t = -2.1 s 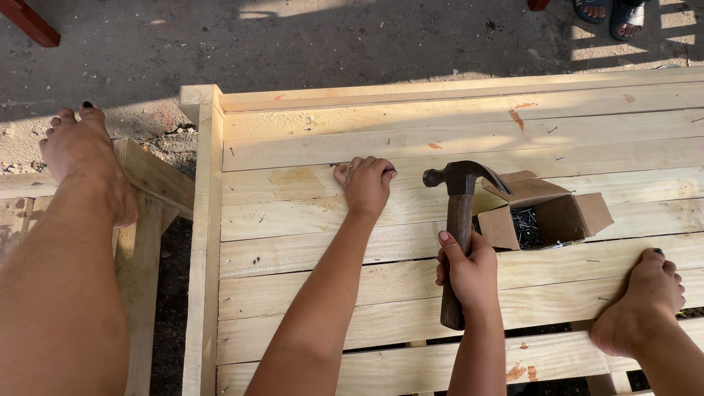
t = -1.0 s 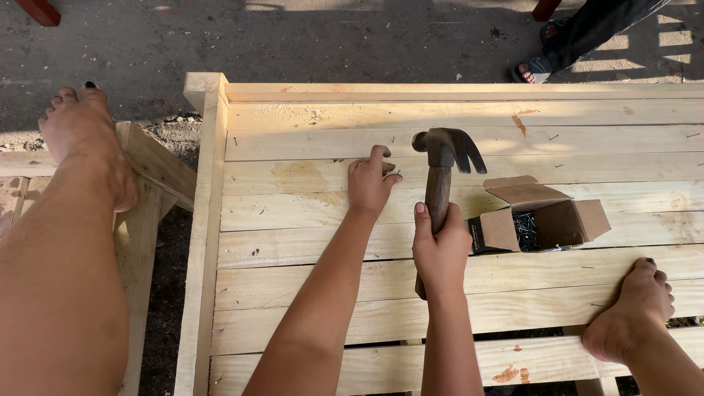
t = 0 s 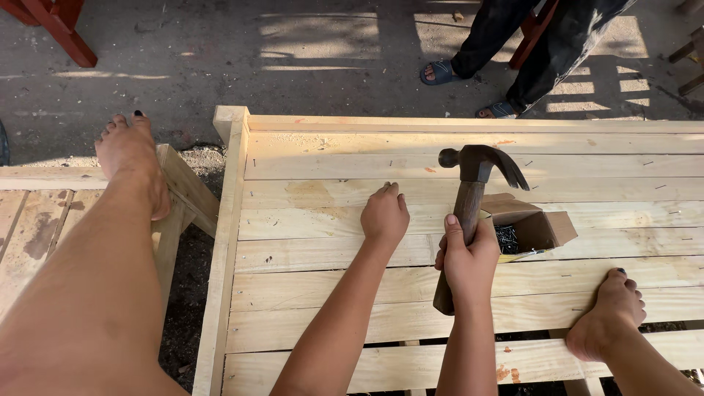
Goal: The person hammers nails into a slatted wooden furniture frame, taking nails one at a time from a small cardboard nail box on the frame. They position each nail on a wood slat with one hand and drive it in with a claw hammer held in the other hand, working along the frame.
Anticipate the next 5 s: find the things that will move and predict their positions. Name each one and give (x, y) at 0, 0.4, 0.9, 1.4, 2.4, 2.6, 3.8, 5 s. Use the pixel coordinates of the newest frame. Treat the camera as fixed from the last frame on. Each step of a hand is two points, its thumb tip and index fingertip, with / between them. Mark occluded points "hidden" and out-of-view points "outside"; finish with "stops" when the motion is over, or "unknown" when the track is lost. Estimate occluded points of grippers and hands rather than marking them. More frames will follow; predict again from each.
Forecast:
claw hammer with wooden handle: (468, 209) (582, 257) (563, 249) (539, 237) (446, 235) (446, 235) (434, 234) (570, 258)
small steel nail: hidden hidden hidden (480, 210) (391, 215) (392, 216) (401, 216) hidden
left hand: (402, 202)/(399, 189) (502, 245)/(505, 247) (500, 243)/(500, 240) (478, 222)/(480, 209) (392, 215)/(391, 219) (394, 216)/(393, 218) (388, 240)/(383, 221) (520, 230)/(529, 228)
right hand: (451, 216)/(450, 233) (558, 253)/(551, 270) (543, 248)/(534, 263) (519, 238)/(512, 253) (431, 244)/(436, 256) (430, 244)/(435, 257) (418, 241)/(427, 256) (548, 256)/(543, 276)

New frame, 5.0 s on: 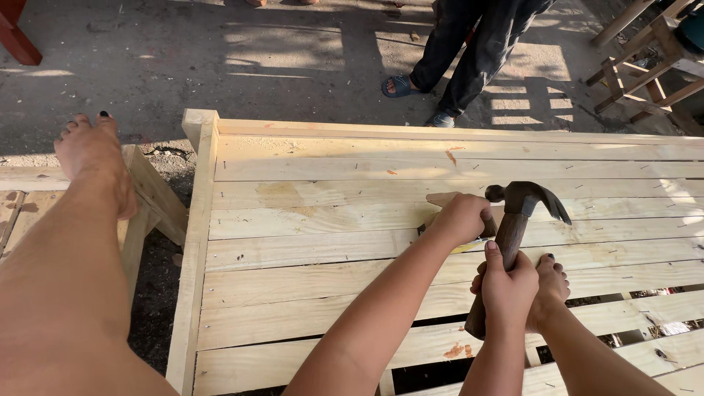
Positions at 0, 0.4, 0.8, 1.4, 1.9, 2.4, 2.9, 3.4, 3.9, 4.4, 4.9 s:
claw hammer with wooden handle: (507, 242) (511, 248) (503, 244) (487, 236) (406, 266) (401, 275) stops
small steel nail: hidden hidden hidden (434, 214) (351, 232) (345, 240) (378, 229) (354, 242) (366, 248) (361, 236) (366, 240)
left hand: (470, 223)/(477, 221) (476, 241)/(471, 237) (473, 234)/(473, 230) (442, 226)/(436, 216) (355, 235)/(357, 229) (346, 243)/(350, 235) (368, 243)/(379, 229) (360, 245)/(359, 228) (370, 249)/(363, 245) (365, 239)/(363, 235) (368, 241)/(368, 243)
right hand: (490, 241)/(487, 259) (498, 246)/(490, 261) (489, 241)/(479, 252) (470, 237)/(465, 251) (394, 272)/(399, 285) (390, 275)/(388, 286) stops

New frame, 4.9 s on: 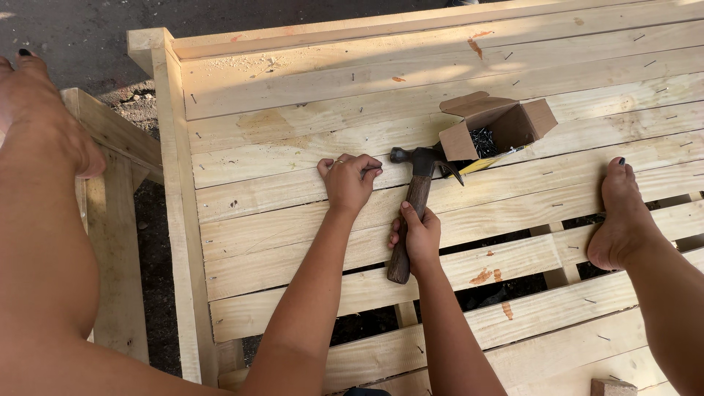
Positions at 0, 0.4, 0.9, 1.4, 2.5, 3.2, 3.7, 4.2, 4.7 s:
claw hammer with wooden handle: (415, 201) (416, 206) (417, 208) (416, 204) (428, 195) (406, 207) (410, 201) (446, 185) (565, 171)
left hand: (377, 168)/(377, 170) (376, 170)/(370, 165) (375, 171)/(374, 173) (377, 170)/(376, 172) (380, 170)/(380, 158) (376, 174)/(368, 154) (362, 184)/(366, 178) (376, 163)/(382, 150) (470, 143)/(473, 142)
right hand: (404, 202)/(402, 213) (406, 207)/(403, 218) (406, 210)/(403, 223) (405, 207)/(403, 219) (411, 205)/(421, 217) (396, 212)/(408, 223) (397, 208)/(410, 220) (431, 192)/(436, 209) (551, 166)/(539, 183)

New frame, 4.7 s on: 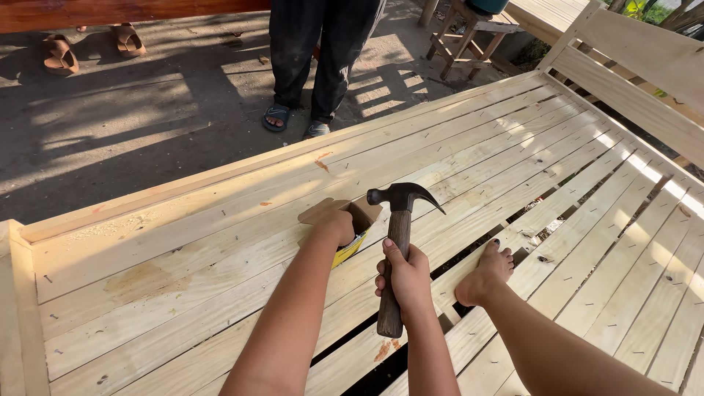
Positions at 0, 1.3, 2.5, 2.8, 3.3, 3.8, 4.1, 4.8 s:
claw hammer with wooden handle: (398, 242) (382, 254) (319, 302) (324, 287) (311, 284) stops
small steel nail: hidden (348, 233) (256, 310) (251, 303) (256, 312) (284, 321) stops
left hand: (343, 235)/(347, 233) (340, 238)/(346, 231) (255, 309)/(252, 311) (251, 300)/(250, 303) (258, 308)/(257, 308) (284, 317)/(280, 320) stops
right hand: (387, 242)/(387, 256) (389, 255)/(396, 260) (305, 321)/(318, 322) (309, 308)/(320, 309) (304, 306)/(310, 300) stops

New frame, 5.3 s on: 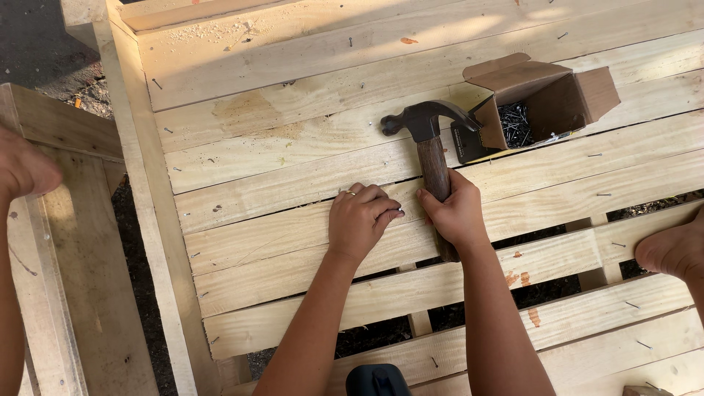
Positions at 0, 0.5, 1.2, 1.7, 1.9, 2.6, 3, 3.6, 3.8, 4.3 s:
claw hammer with wooden handle: (435, 171) (435, 169) (443, 204) (448, 249) (435, 250) (440, 242) (552, 209) (587, 213) (587, 217) (579, 218)
left hand: (402, 212)/(395, 209) (401, 210)/(393, 208) (405, 203)/(396, 206) (408, 200)/(399, 201) (407, 198)/(396, 200) (377, 214)/(368, 196) (424, 167)/(427, 141) (500, 110)/(496, 99) (502, 112)/(505, 105) (487, 117)/(494, 107)
right hand: (417, 192)/(426, 188) (418, 191)/(426, 188) (425, 224)/(442, 231) (425, 263)/(442, 269) (421, 263)/(438, 268) (421, 256)/(440, 260) (515, 224)/(520, 234) (555, 213)/(548, 227) (557, 214)/(549, 229) (546, 216)/(540, 231)

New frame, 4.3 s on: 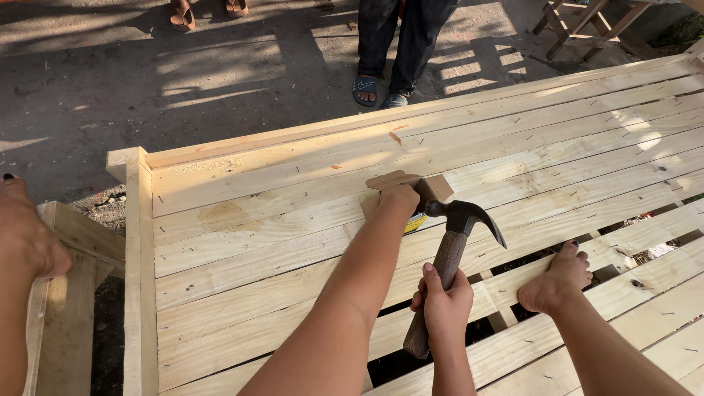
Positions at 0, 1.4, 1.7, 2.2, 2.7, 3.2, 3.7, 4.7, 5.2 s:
claw hammer with wooden handle: (447, 262) (388, 344) (389, 331) (378, 333) (384, 344) (385, 343) (388, 341) (419, 292) (437, 301)
left hand: (401, 213)/(406, 206) (339, 309)/(336, 306) (341, 305)/(340, 302) (344, 302)/(340, 303) (347, 303)/(342, 305) (350, 307)/(345, 309) (344, 316)/(337, 305) (352, 270)/(353, 262) (405, 207)/(406, 205)
right hand: (427, 263)/(427, 275) (371, 348)/(378, 363) (373, 338)/(381, 352) (362, 341)/(369, 355) (367, 357)/(377, 368) (367, 353)/(375, 370) (371, 351)/(377, 370) (407, 296)/(406, 317) (414, 301)/(416, 309)

